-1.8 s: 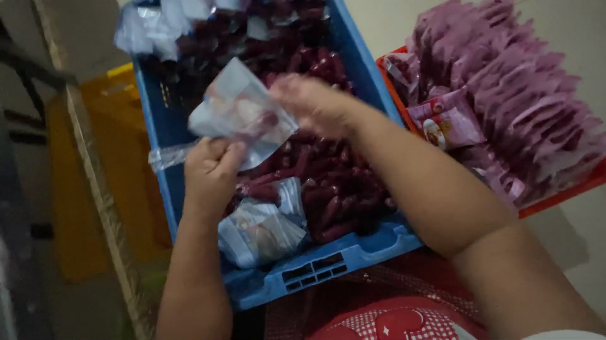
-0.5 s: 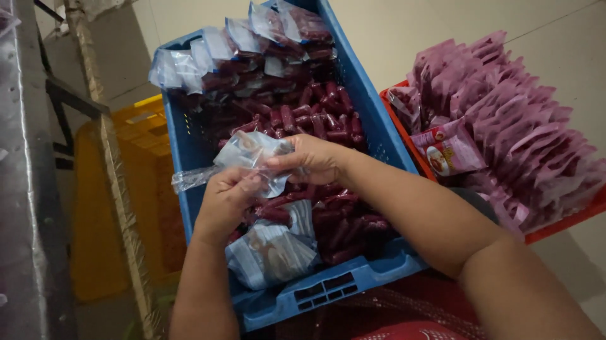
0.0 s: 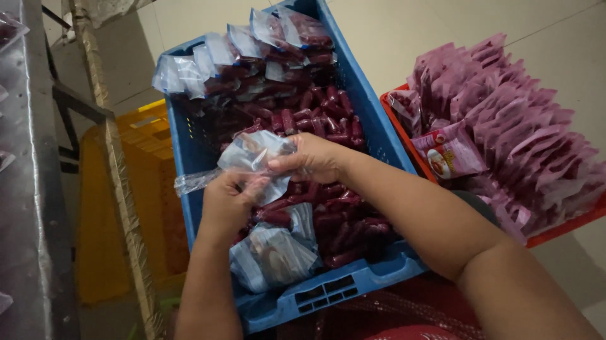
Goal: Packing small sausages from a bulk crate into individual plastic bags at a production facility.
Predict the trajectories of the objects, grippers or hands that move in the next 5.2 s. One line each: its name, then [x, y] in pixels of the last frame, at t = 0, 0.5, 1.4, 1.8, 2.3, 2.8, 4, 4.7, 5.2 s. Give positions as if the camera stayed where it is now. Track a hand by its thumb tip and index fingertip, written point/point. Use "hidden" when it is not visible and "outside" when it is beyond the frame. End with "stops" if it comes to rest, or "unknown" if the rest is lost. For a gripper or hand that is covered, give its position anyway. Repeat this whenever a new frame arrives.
clear blue-printed plastic bag: [258, 162] [258, 157] [293, 100] [301, 93] [278, 122] [275, 132] [268, 142] [273, 143] [272, 147]
small red sausage: hidden [259, 176] [299, 134] [304, 129] [296, 152] [288, 160] [285, 171] [281, 174] [279, 176]
small red sausage: hidden hidden hidden hidden [223, 155] [235, 155] [236, 153] [259, 159] [264, 162]
left hand: [268, 181]/[262, 178] [249, 177]/[234, 185] [248, 164]/[248, 182] [282, 187]/[274, 179] [216, 160]/[205, 147] [225, 162]/[216, 154] [212, 162]/[212, 169] [253, 159]/[251, 162] [237, 170]/[218, 152]
right hand: [263, 167]/[267, 159] [259, 158]/[263, 154] [305, 96]/[288, 101] [315, 81]/[294, 90] [290, 102]/[287, 119] [281, 112]/[279, 131] [278, 121]/[268, 142] [269, 127]/[264, 147] [277, 125]/[263, 148]

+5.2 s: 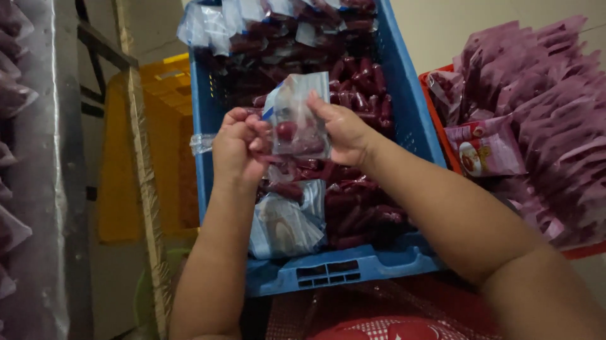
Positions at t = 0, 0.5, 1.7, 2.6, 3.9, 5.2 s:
clear blue-printed plastic bag: [298, 115] [299, 111] [318, 89] [299, 113] [317, 84] [314, 103]
small red sausage: [301, 147] hidden [330, 125] hidden [329, 120] hidden
wad of peeled sausage casings: hidden hidden hidden hidden [243, 117] [266, 92]
left hand: [259, 135]/[242, 114] [283, 124]/[284, 125] [257, 129]/[247, 104] [276, 123]/[277, 124] [249, 101]/[243, 89] [284, 102]/[276, 106]
right hand: [307, 92]/[289, 115] [309, 83]/[289, 111] [344, 57]/[310, 71] [302, 101]/[296, 105] [356, 46]/[313, 65] [326, 76]/[303, 85]

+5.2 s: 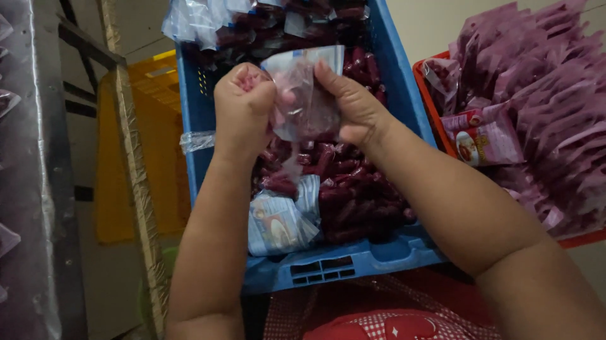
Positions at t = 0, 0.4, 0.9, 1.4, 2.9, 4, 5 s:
clear blue-printed plastic bag: [305, 93] [336, 52] [312, 78] [300, 93] [302, 114] [343, 78] [324, 80]
small red sausage: hidden hidden [325, 116] [316, 130] hidden hidden hidden
wad of peeled sausage casings: [254, 83] [247, 109] [244, 116] [241, 124] [213, 120] [211, 172] hidden
left hand: [274, 92]/[265, 97] [245, 98]/[249, 85] [285, 107]/[281, 96] [246, 90]/[237, 83] [216, 117]/[204, 121] [190, 169]/[202, 153] [311, 77]/[277, 62]
right hand: [316, 64]/[294, 75] [360, 30]/[337, 41] [363, 30]/[307, 52] [344, 40]/[290, 70] [323, 88]/[293, 93] [362, 45]/[347, 50] [341, 47]/[316, 61]

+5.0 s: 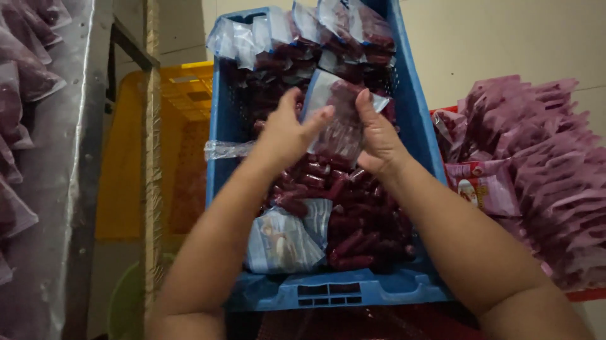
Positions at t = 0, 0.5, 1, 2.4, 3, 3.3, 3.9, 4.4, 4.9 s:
clear blue-printed plastic bag: [339, 115] [270, 107] [212, 25] hidden hidden hidden hidden hidden hidden
clear blue-printed plastic bag: hidden hidden hidden hidden [324, 206] [321, 185] [287, 147] [322, 119] [343, 123]
left hand: [329, 111]/[298, 93] [253, 84]/[252, 86] [190, 10]/[188, 17] [293, 205]/[295, 190] [300, 195]/[303, 186] [292, 178]/[298, 171] [250, 146]/[251, 133] [302, 102]/[288, 85] [328, 119]/[325, 123]
right hand: [360, 90]/[334, 98] [362, 93]/[347, 101] [352, 103]/[343, 105] [315, 204]/[317, 196] [313, 181]/[321, 179] [320, 168]/[307, 156] [340, 122]/[328, 113] [336, 118]/[334, 114] [347, 108]/[348, 79]

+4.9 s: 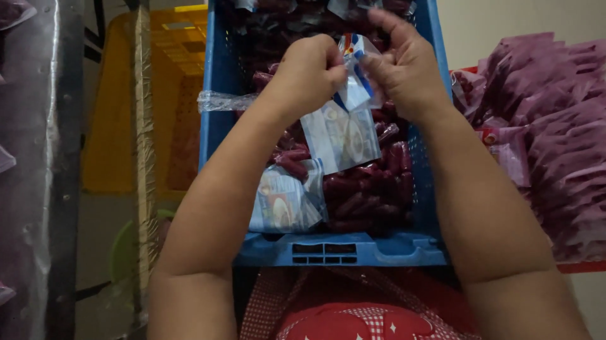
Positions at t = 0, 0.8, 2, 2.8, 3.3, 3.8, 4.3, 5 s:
clear blue-printed plastic bag: [355, 74] [362, 90] [334, 59] [358, 44] [353, 47] [351, 43] [345, 53] [322, 79]
small red sausage: hidden hidden [340, 84] [364, 74] [355, 84] [350, 78] [347, 88] [329, 111]
small red sausage: hidden hidden hidden hidden hidden [273, 63] [272, 51] [311, 89]
left hand: [340, 69]/[336, 73] [298, 118]/[296, 108] [327, 92]/[322, 91] [270, 80]/[272, 68] [311, 78]/[297, 71] [269, 63]/[262, 52] [262, 55]/[254, 46] [309, 84]/[300, 76]
right hand: [361, 56]/[365, 22] [374, 63]/[358, 53] [374, 35]/[360, 41] [377, 35]/[360, 37] [395, 26]/[361, 31] [397, 18]/[355, 27] [379, 28]/[346, 36] [348, 53]/[321, 71]

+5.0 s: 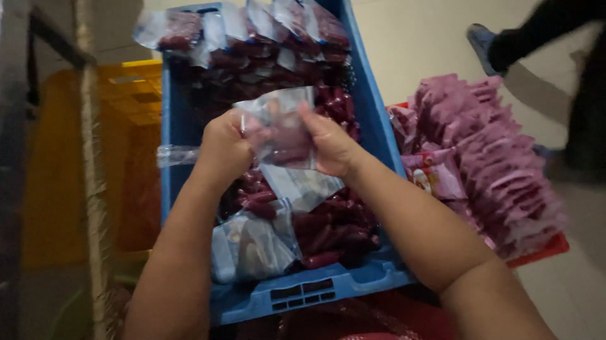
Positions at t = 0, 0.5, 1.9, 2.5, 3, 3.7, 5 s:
clear blue-printed plastic bag: [279, 127] [284, 123] [269, 126] [289, 119] [330, 85] [319, 92] [294, 133]
small red sausage: [289, 156] [299, 153] [284, 158] [304, 151] [332, 118] [328, 125] hidden
small red sausage: [270, 137] [297, 141] [283, 145] [304, 137] [333, 106] [330, 111] hidden
left hand: [267, 132]/[258, 126] [244, 138]/[247, 125] [232, 137]/[239, 122] [263, 143]/[259, 135] [241, 131]/[240, 122] [241, 129]/[236, 115] [287, 140]/[271, 131]
right hand: [300, 105]/[277, 121] [293, 114]/[281, 120] [292, 104]/[273, 118] [302, 103]/[304, 121] [361, 73]/[338, 78] [356, 64]/[316, 89] [301, 116]/[292, 123]

